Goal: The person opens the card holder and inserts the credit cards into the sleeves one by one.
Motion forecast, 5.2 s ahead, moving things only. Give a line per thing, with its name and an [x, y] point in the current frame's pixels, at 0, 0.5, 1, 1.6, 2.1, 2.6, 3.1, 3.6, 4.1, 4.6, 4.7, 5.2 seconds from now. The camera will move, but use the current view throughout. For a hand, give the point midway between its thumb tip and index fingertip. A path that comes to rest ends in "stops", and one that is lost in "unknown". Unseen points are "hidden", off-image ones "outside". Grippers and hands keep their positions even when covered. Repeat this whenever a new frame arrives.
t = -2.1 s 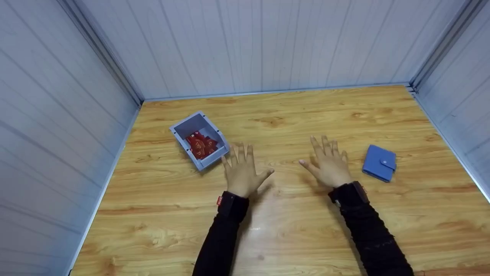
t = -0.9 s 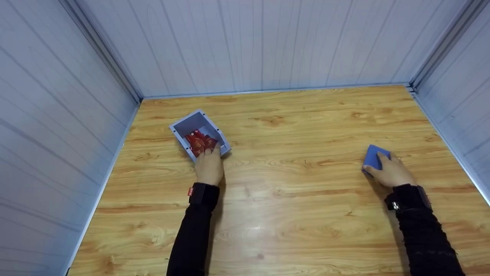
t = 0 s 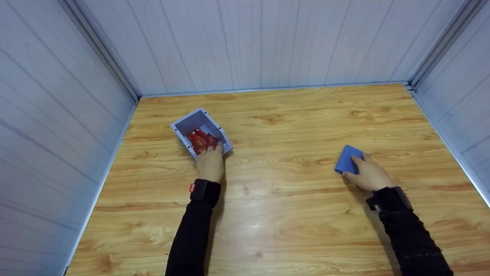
gray plastic bin: [201, 136] [211, 134] [220, 134] [229, 133] [242, 132] [253, 131] [265, 131] [274, 132] [277, 132] stops
blue card holder: [350, 162] [338, 165] [323, 170] [308, 177] [299, 183] [292, 189] [287, 193] [283, 197] [282, 201] [282, 201] [282, 201] [283, 197]
red VIP card: [198, 140] [207, 140] [215, 139] [225, 138] [237, 137] [249, 135] [260, 135] [268, 136] [272, 137] stops
left hand: [218, 147] [227, 147] [235, 147] [247, 146] [258, 145] [268, 145] [281, 146] [290, 148] [294, 148] [295, 148] [295, 148] [293, 153]
right hand: [346, 163] [333, 168] [319, 173] [304, 180] [294, 187] [287, 192] [283, 196] [279, 197] [278, 197] [277, 198] [277, 198] [282, 187]

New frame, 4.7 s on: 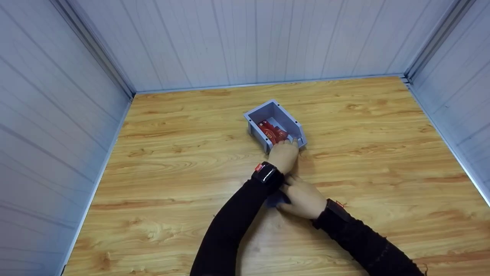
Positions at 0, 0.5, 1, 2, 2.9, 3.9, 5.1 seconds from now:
left hand: [291, 143] [290, 147] [274, 174] [273, 187] [273, 187] [273, 188] [288, 178]
right hand: [274, 193] [278, 182] [287, 183] [280, 185] [295, 176] [304, 185] [304, 186]

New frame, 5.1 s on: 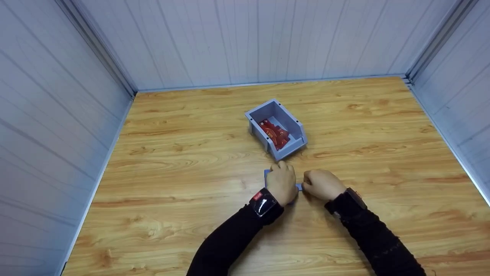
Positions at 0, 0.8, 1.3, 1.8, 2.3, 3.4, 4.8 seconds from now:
blue card holder: [281, 187] [278, 187] [272, 185] stops
left hand: [288, 177] [270, 167] [249, 172] [248, 175] [253, 181] stops
right hand: [305, 185] [304, 183] [306, 181] [307, 181] [306, 179] [277, 127] [273, 132]

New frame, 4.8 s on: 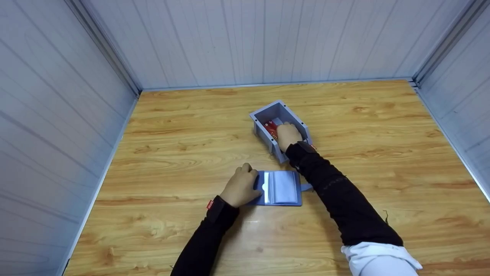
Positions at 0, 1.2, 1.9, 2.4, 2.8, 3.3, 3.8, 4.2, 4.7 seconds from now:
red VIP card: [273, 130] [278, 129] [289, 134] [278, 160] [277, 167] [276, 170] [270, 169] [262, 170] [260, 179]
left hand: [256, 184] [256, 184] [256, 184] [257, 184] [257, 181] [267, 172] [261, 169] [253, 164] [254, 169]
right hand: [277, 134] [283, 127] [294, 139] [283, 165] [282, 172] [281, 175] [281, 176] [287, 179] [288, 181]

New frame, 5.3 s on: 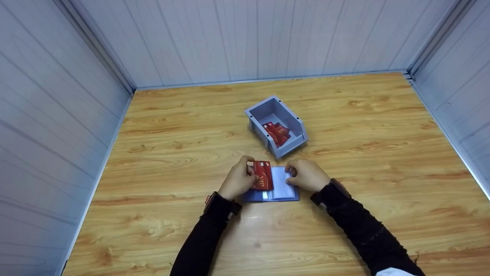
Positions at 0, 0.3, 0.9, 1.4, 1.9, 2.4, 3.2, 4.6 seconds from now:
red VIP card: [261, 176] [263, 178] [263, 181] [267, 181] [273, 182] [278, 183] stops
left hand: [254, 168] [255, 170] [255, 173] [258, 172] [262, 174] [266, 175] [270, 175] [267, 184]

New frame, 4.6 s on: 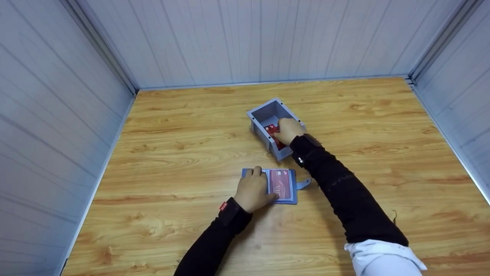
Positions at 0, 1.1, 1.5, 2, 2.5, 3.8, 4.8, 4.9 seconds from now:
red VIP card: [274, 134] [272, 131] [273, 130] [275, 127] [278, 136] [294, 165] [299, 166] [299, 166]
left hand: [268, 186] [268, 185] [268, 186] [268, 186] [268, 186] [268, 185] [285, 181] [285, 181]
right hand: [274, 132] [274, 133] [275, 133] [277, 123] [283, 135] [297, 164] [302, 164] [302, 164]

